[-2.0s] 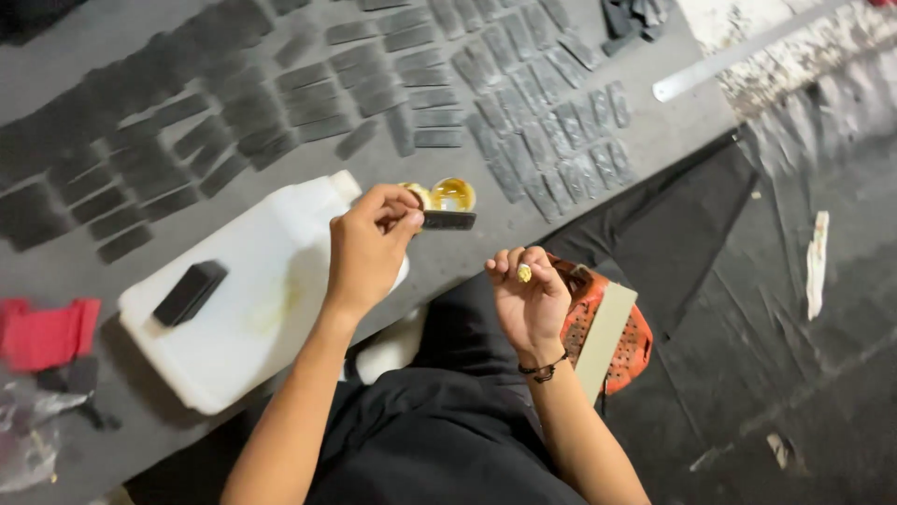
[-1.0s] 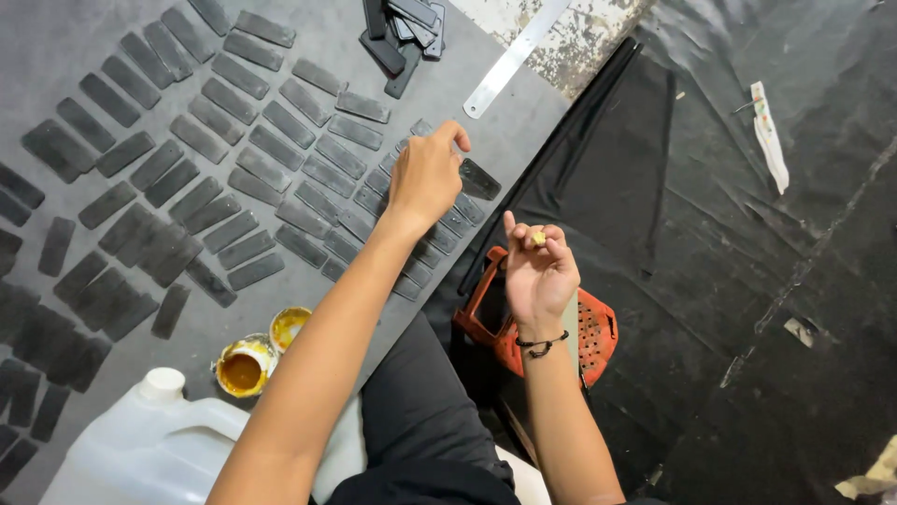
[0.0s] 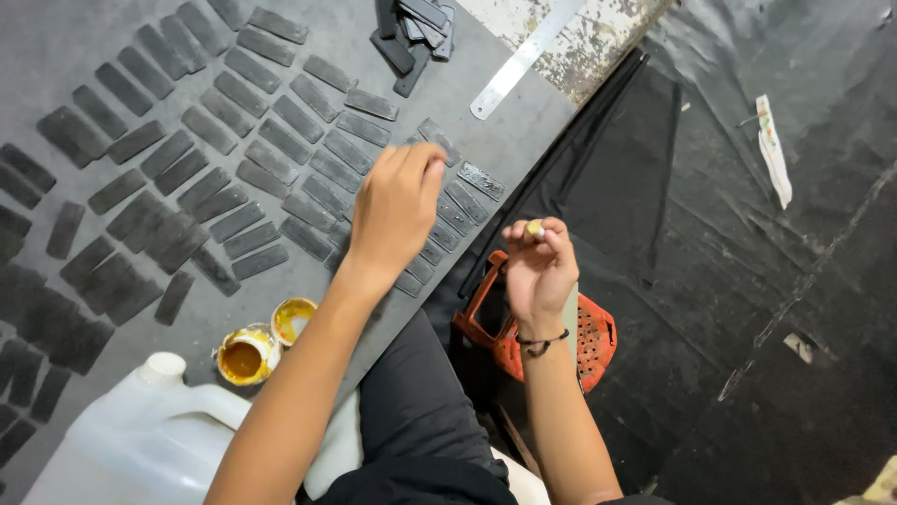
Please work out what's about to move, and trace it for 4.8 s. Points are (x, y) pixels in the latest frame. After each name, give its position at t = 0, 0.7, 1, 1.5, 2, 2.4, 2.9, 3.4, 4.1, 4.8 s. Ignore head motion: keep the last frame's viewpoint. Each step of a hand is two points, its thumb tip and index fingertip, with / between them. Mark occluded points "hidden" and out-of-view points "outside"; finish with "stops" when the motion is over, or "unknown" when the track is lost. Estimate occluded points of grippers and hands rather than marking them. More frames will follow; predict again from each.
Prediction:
white glue applicator stick with yellow tip: (535, 230) (290, 417) outside outside outside outside outside outside outside outside
left hand: (438, 163)/(442, 162) outside outside outside outside outside outside outside outside outside
right hand: (549, 233)/(544, 227) (305, 393)/(284, 418) outside outside outside outside outside outside outside outside

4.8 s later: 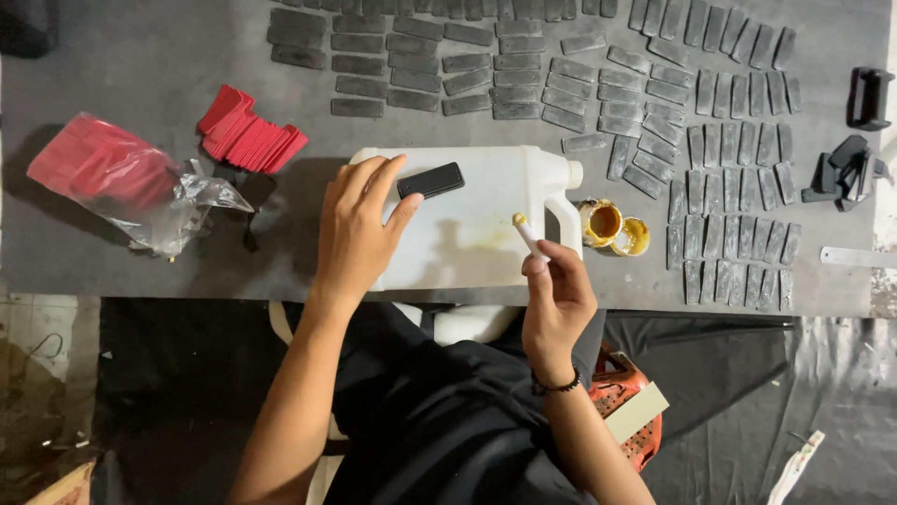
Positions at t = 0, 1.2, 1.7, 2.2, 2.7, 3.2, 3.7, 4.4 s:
white glue applicator stick with yellow tip: (530, 238) (602, 275) (609, 273) (639, 252) (620, 226) (651, 239) (711, 249) (707, 249)
black rectangular strip: (430, 180) (491, 238) (482, 234) stops
left hand: (418, 192)/(403, 158) (477, 250)/(472, 227) (466, 233)/(462, 231) (472, 236)/(470, 223) (469, 234)/(467, 219) (479, 241)/(477, 233) (467, 242)/(465, 232) (456, 242)/(454, 226)
right hand: (538, 258)/(542, 242) (617, 286)/(612, 277) (627, 280)/(624, 269) (649, 255)/(648, 248) (620, 225)/(627, 219) (658, 244)/(659, 241) (731, 266)/(731, 252) (740, 262)/(725, 248)

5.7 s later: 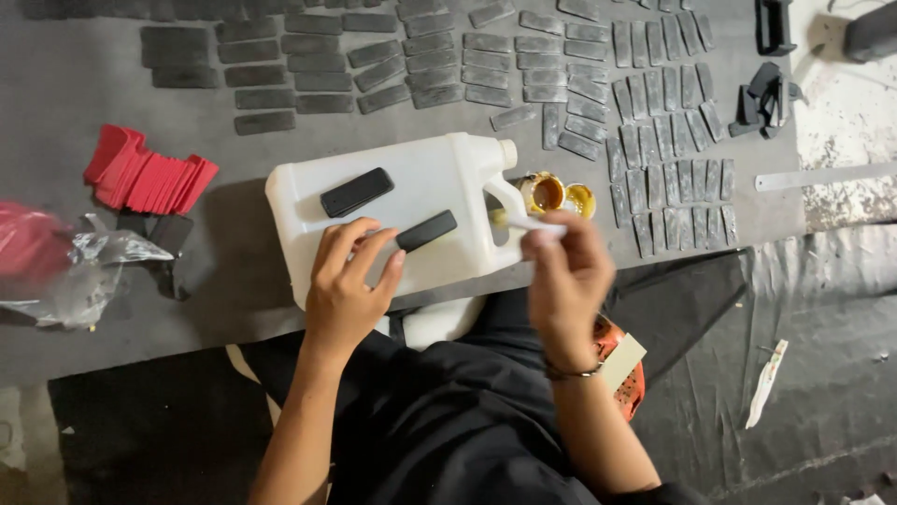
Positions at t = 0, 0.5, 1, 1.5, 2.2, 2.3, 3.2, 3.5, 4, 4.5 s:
white glue applicator stick with yellow tip: (527, 223) (440, 234) (426, 239) (394, 243) (419, 251) (446, 235) (438, 233) (442, 226) (446, 216) (448, 233)
left hand: (401, 247)/(394, 234) (392, 244)/(391, 233) (349, 249)/(367, 231) (340, 250)/(364, 233) stops
right hand: (542, 233)/(547, 220) (444, 238)/(437, 235) (435, 244)/(428, 247) (406, 248)/(396, 248) (431, 257)/(423, 260) (459, 242)/(450, 243) (446, 239)/(439, 242) (450, 233)/(443, 235) (455, 223)/(449, 229) (458, 243)/(452, 248)

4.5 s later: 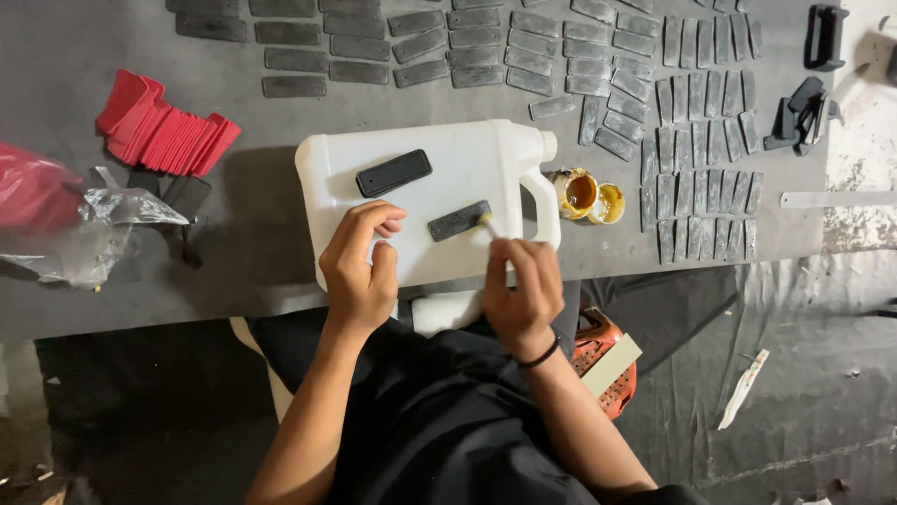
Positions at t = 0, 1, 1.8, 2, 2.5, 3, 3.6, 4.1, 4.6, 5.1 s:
white glue applicator stick with yellow tip: (492, 229) (447, 240) (475, 267) (522, 256) (523, 244) (529, 239) (531, 239) (547, 229) (562, 216) (641, 280)
black rectangular strip: (460, 220) (460, 220) (460, 220) (460, 220) (463, 221) (465, 219) (466, 221) (463, 218) (498, 216) (579, 216)
left hand: (376, 239)/(403, 216) (373, 242)/(400, 217) (378, 261)/(390, 235) (334, 262)/(364, 235) (428, 276)/(424, 239) (429, 262)/(435, 233) (431, 274)/(397, 219) (449, 244)/(422, 211) (472, 238)/(437, 205) (563, 222)/(548, 200)
right hand: (501, 240)/(494, 244) (457, 255)/(448, 256) (476, 280)/(469, 286) (551, 258)/(542, 259) (545, 238)/(538, 236) (550, 235)/(543, 232) (553, 233)/(546, 229) (565, 227)/(560, 225) (574, 218)/(569, 215) (657, 275)/(650, 274)

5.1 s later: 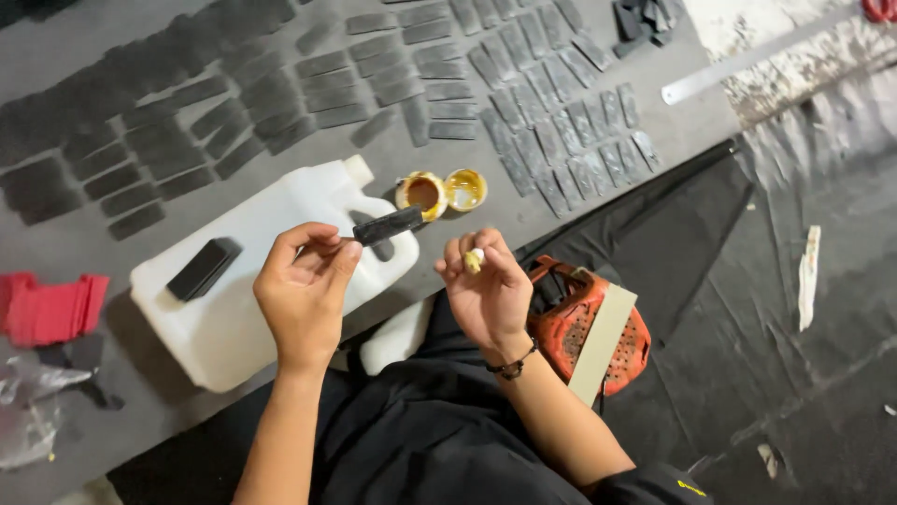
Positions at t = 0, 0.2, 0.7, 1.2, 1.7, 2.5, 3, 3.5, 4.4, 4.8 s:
white glue applicator stick with yellow tip: (475, 260) (521, 265) (574, 270) (575, 258) (579, 250) (575, 251) stops
black rectangular strip: (388, 226) (445, 208) (539, 208) (541, 213) (542, 215) (536, 207) stops
left hand: (353, 245)/(330, 232) (418, 216)/(403, 197) (529, 200)/(540, 187) (533, 193)/(542, 188) (533, 189)/(545, 186) (533, 211)/(538, 209) (526, 246)/(544, 232) (525, 246)/(542, 229) stops
right hand: (487, 248)/(482, 250) (533, 259)/(529, 259) (585, 272)/(582, 268) (587, 261)/(582, 256) (590, 255)/(586, 247) (585, 255)/(581, 249) (582, 252)/(578, 246) stops

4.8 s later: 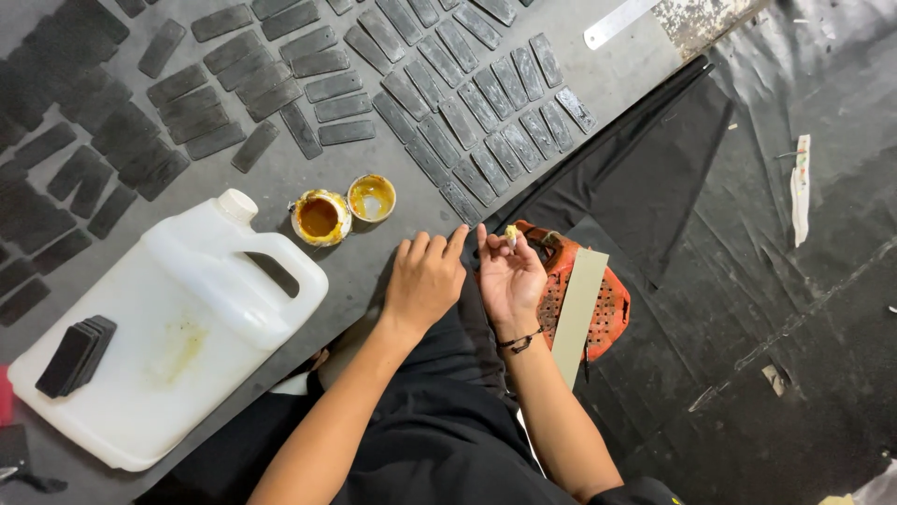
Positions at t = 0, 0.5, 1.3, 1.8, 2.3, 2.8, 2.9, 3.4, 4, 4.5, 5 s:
white glue applicator stick with yellow tip: (512, 236) (499, 254) (287, 353) (306, 337) (332, 261) (300, 231) (300, 231) (317, 229) (325, 219) (314, 252) (214, 276)
black rectangular strip: (69, 359) (69, 359) (69, 359) (101, 371) (152, 356) (164, 349) stops
left hand: (453, 255)/(464, 229) (435, 276)/(437, 260) (4, 429)/outside (58, 414)/(57, 409) (122, 394)/(102, 389) (127, 387)/(110, 380) (127, 387)/(112, 378) (121, 388)/(102, 380) (130, 389)/(107, 380) (130, 399)/(107, 391) (120, 410)/(96, 413)
right hand: (520, 239)/(513, 237) (511, 256)/(505, 253) (300, 340)/(290, 340) (319, 329)/(309, 328) (345, 269)/(341, 251) (311, 230)/(301, 224) (308, 230)/(299, 224) (328, 227)/(324, 223) (346, 227)/(341, 202) (328, 242)/(321, 235) (237, 278)/(227, 274)

